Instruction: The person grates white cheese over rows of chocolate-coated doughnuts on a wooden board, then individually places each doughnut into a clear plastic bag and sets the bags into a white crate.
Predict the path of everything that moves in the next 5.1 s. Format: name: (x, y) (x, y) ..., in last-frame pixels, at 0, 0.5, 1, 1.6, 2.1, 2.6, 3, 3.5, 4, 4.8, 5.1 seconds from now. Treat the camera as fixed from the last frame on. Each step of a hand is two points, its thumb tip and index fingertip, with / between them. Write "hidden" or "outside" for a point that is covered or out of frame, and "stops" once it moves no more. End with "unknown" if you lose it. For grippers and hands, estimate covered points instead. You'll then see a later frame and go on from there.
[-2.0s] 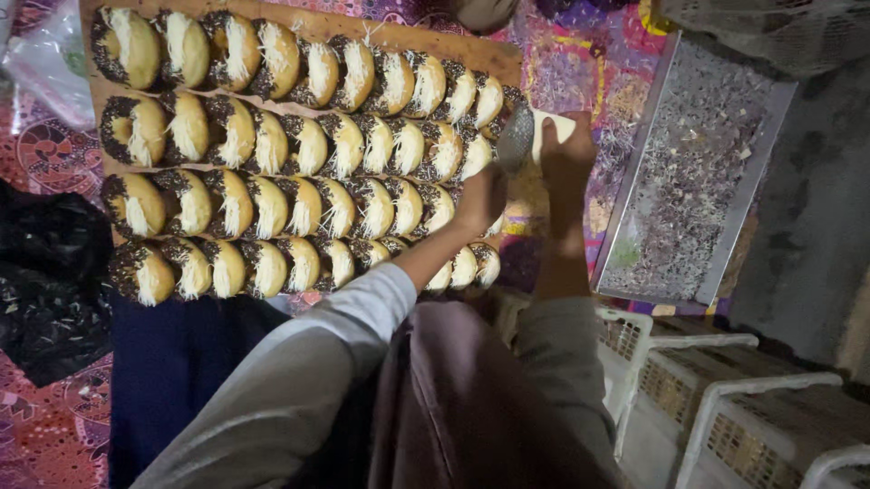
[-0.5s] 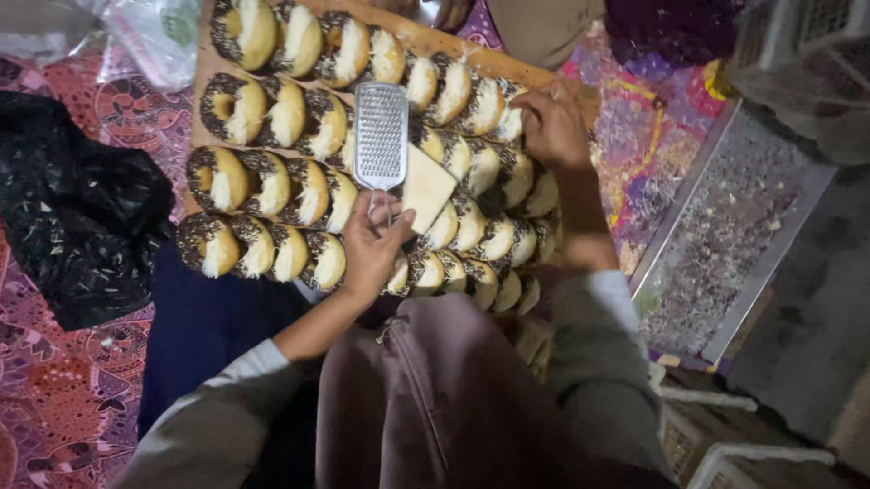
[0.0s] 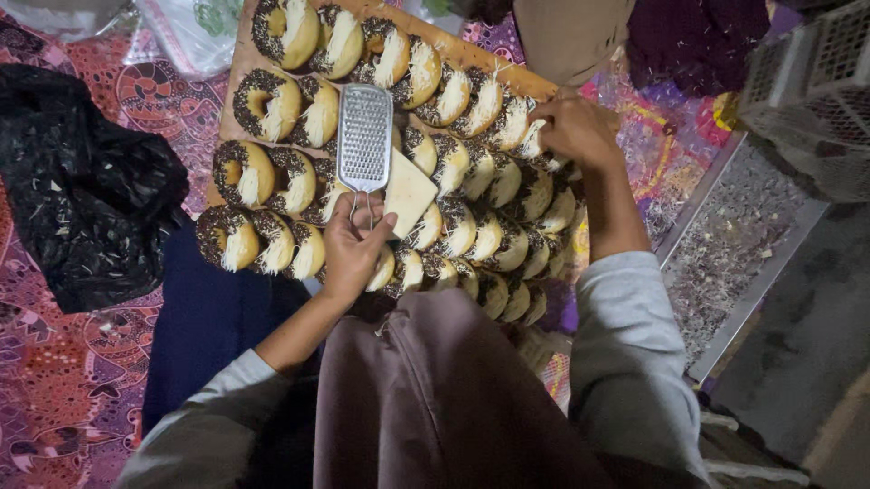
metal hand grater: (364, 137) (356, 138) (356, 128) (364, 126) (355, 124) (248, 103) outside outside outside stops
block of white cheese: (406, 192) (397, 192) (400, 183) (413, 180) (410, 178) (331, 162) (36, 78) outside outside stops
left hand: (392, 216)/(377, 202) (384, 213)/(370, 203) (380, 204)/(364, 196) (382, 203)/(366, 193) (375, 202)/(360, 192) (303, 192)/(280, 182) (67, 104)/(39, 93) outside (86, 112)/(71, 98) (241, 328)/(208, 294) (232, 316)/(216, 286)
right hand: (550, 133)/(534, 121) (556, 151)/(535, 132) (573, 157)/(546, 145) (554, 155)/(547, 146) (556, 152)/(554, 149) (613, 127)/(617, 114) (343, 343)/(324, 349) (348, 310)/(347, 309) (389, 314)/(394, 300) (321, 356)/(328, 328) (351, 332)/(352, 319)

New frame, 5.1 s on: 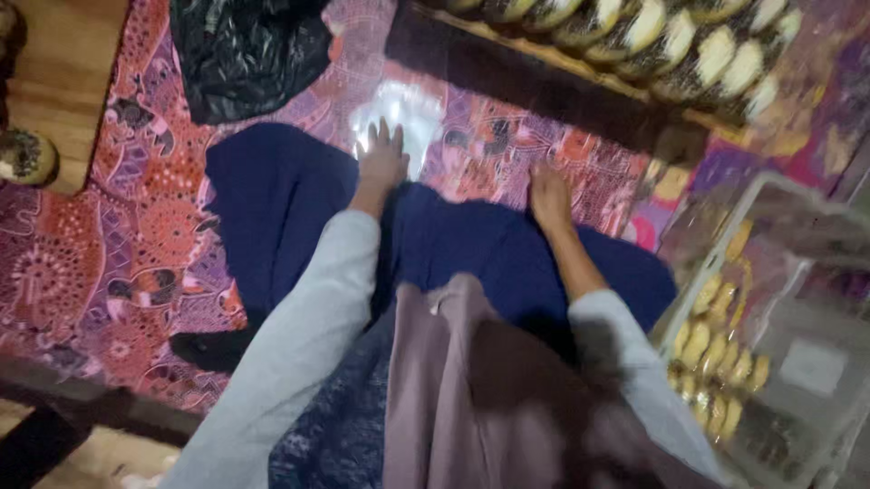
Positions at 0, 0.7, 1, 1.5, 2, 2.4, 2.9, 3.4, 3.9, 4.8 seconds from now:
chocolate and cheese doughnut: (412, 37) (412, 37) (412, 37) (412, 37) (412, 37) (412, 37) (412, 37) outside (383, 28) (359, 27)
clear plastic bag with green logo: hidden hidden hidden (402, 124) (418, 89) (417, 107) (346, 4) outside (324, 14) (314, 8)
left hand: (408, 157)/(398, 122) (407, 263)/(407, 257) (407, 167)/(407, 138) (388, 116)/(391, 104) (412, 114)/(414, 98) (386, 62)/(383, 41) outside outside outside outside
right hand: (533, 172)/(529, 165) (491, 144)/(500, 125) (569, 134)/(572, 131) (578, 158)/(584, 145) (436, 107)/(445, 90) (429, 91)/(429, 71) (367, 7)/outside outside (318, 69)/outside (318, 71)/(339, 5)

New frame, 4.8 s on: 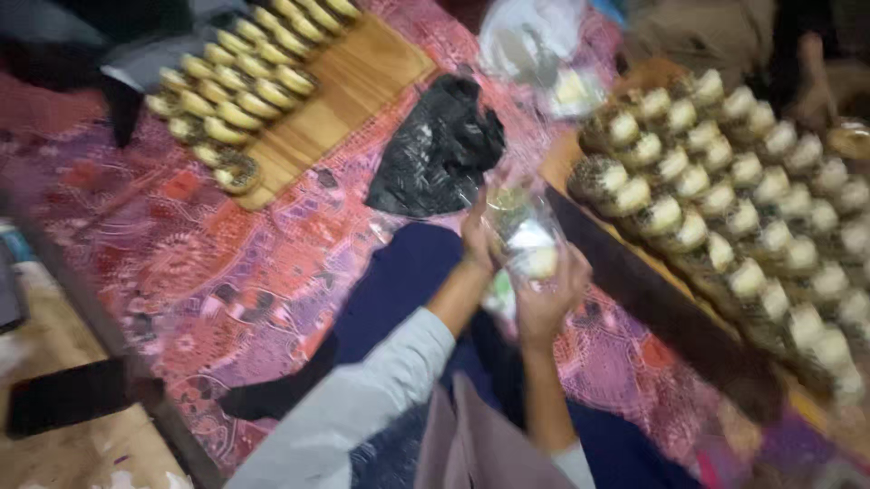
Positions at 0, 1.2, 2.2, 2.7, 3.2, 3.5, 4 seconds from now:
chocolate and cheese doughnut: (527, 244) (437, 297) (450, 337) (457, 299) (574, 339) (577, 360) (577, 360)
clear plastic bag with green logo: (521, 228) (438, 286) (452, 331) (460, 297) (575, 337) hidden hidden
clear plastic bag with green logo: (500, 292) (500, 292) (500, 292) (500, 292) (500, 292) (519, 283) (572, 254)
left hand: (479, 197)/(505, 181) (422, 268)/(426, 260) (416, 270)/(443, 276) (441, 297)/(424, 312) (526, 275)/(532, 259) (519, 275)/(522, 276) (554, 254)/(559, 236)
right hand: (512, 266)/(555, 242) (448, 283)/(449, 278) (465, 323)/(459, 303) (492, 308)/(496, 322) (601, 332)/(601, 327) (560, 290)/(585, 281) (580, 272)/(582, 256)

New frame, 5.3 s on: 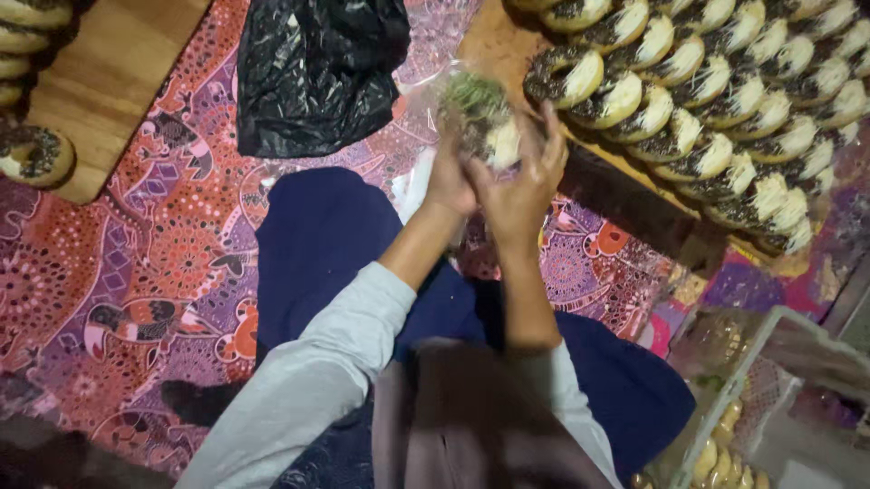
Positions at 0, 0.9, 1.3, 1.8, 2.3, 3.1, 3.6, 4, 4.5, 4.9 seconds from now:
chocolate and cheese doughnut: (489, 133) (367, 278) (382, 273) (365, 283) (389, 281) (410, 270) (550, 249) stops
clear plastic bag with green logo: (476, 115) (365, 269) (377, 270) (360, 279) (389, 284) (410, 271) (550, 249) stops
clear plastic bag with green logo: hidden (466, 230) (466, 230) (466, 230) (466, 230) (466, 230) (472, 217) (501, 217) (551, 197) (521, 136)
left hand: (451, 113)/(482, 100) (339, 248)/(352, 239) (349, 255)/(352, 246) (318, 250)/(353, 219) (345, 263)/(372, 259) (402, 289)/(388, 299) (464, 190)/(470, 183) (514, 226)/(520, 202) (531, 243)/(545, 233) (493, 125)/(487, 92)
right hand: (468, 159)/(519, 105) (371, 280)/(369, 270) (390, 226)/(380, 200) (398, 310)/(397, 261) (430, 270)/(408, 253) (443, 281)/(451, 270) (575, 241)/(587, 234) (526, 214)/(527, 204) (537, 226)/(555, 180) (570, 151)/(575, 140)

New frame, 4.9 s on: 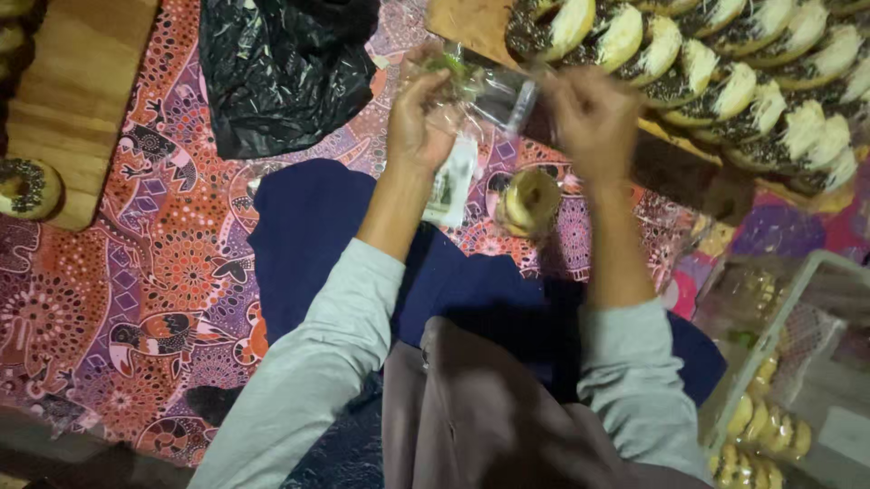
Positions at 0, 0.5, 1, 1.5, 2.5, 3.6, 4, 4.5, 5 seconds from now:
chocolate and cheese doughnut: (514, 215) (514, 215) (514, 215) (514, 215) (514, 215) (514, 215) (514, 215) (539, 215) (847, 360)
chocolate and cheese doughnut: (531, 198) (531, 198) (531, 198) (531, 198) (531, 198) (531, 198) (539, 204) (548, 210) outside
chocolate and cheese doughnut: (551, 26) (558, 93) (464, 73) (383, 181) (357, 272) (384, 247) (573, 212) (548, 203) (865, 349)
clear plastic bag with green logo: (511, 215) (511, 215) (511, 215) (511, 215) (511, 215) (511, 215) (511, 215) (541, 215) (853, 362)
clear plastic bag with green logo: (531, 198) (531, 198) (531, 198) (531, 198) (531, 198) (531, 198) (539, 204) (548, 210) outside
clear plastic bag with green logo: (478, 84) (429, 73) (459, 76) (379, 182) (354, 270) (383, 251) (568, 213) (549, 204) (865, 349)
left hand: (445, 77)/(434, 40) (371, 46)/(418, 34) (490, 142)/(428, 94) (397, 218)/(389, 195) (332, 285)/(328, 270) (357, 263)/(355, 275) (537, 200)/(526, 198) (514, 196)/(513, 190) (534, 172)/(521, 143)
right hand: (534, 92)/(541, 79) (536, 131)/(596, 69) (453, 116)/(509, 56) (407, 202)/(403, 160) (383, 294)/(382, 242) (599, 214)/(640, 192) (577, 201)/(577, 194) (569, 198)/(552, 201) outside

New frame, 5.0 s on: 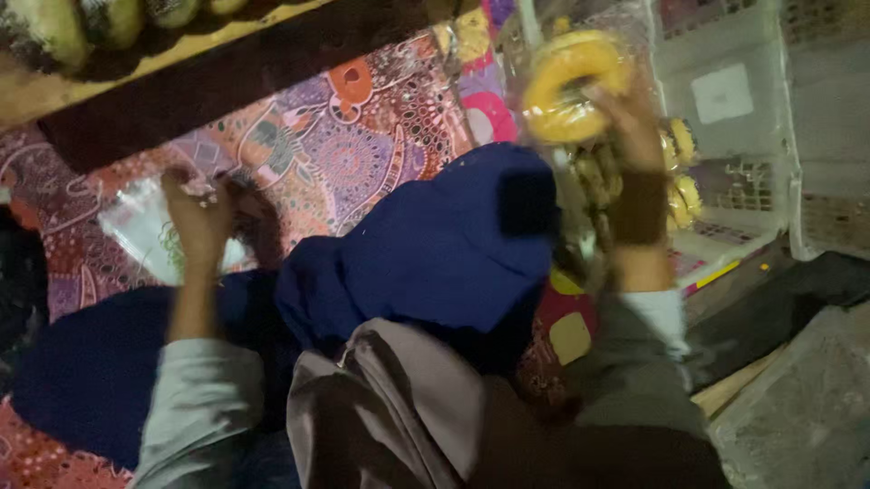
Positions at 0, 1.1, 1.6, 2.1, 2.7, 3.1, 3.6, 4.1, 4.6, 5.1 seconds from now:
chocolate and cheese doughnut: (62, 39) (62, 39) (62, 39) outside (7, 141) (13, 293) (126, 423) (106, 407) (71, 383) (66, 379)
clear plastic bag with green logo: (170, 231) (254, 160) (205, 119) (112, 105) (118, 98) (129, 219) (209, 335) (195, 313) (173, 297) (170, 298)
left hand: (224, 174)/(184, 162) (161, 207)/(95, 168) (88, 168)/(74, 125) outside (76, 202)/outside (96, 359)/(15, 341) (44, 431)/(49, 415) (40, 447)/(28, 431) (63, 439)/(44, 428) (20, 454)/(39, 457)
right hand: (589, 88)/(605, 44) (239, 193)/(215, 174) (132, 221)/(70, 190) (71, 49)/outside (43, 188)/outside (64, 312)/outside (54, 448)/(15, 457) (98, 393)/(52, 394) (148, 384)/(98, 350) (49, 355)/(80, 351)

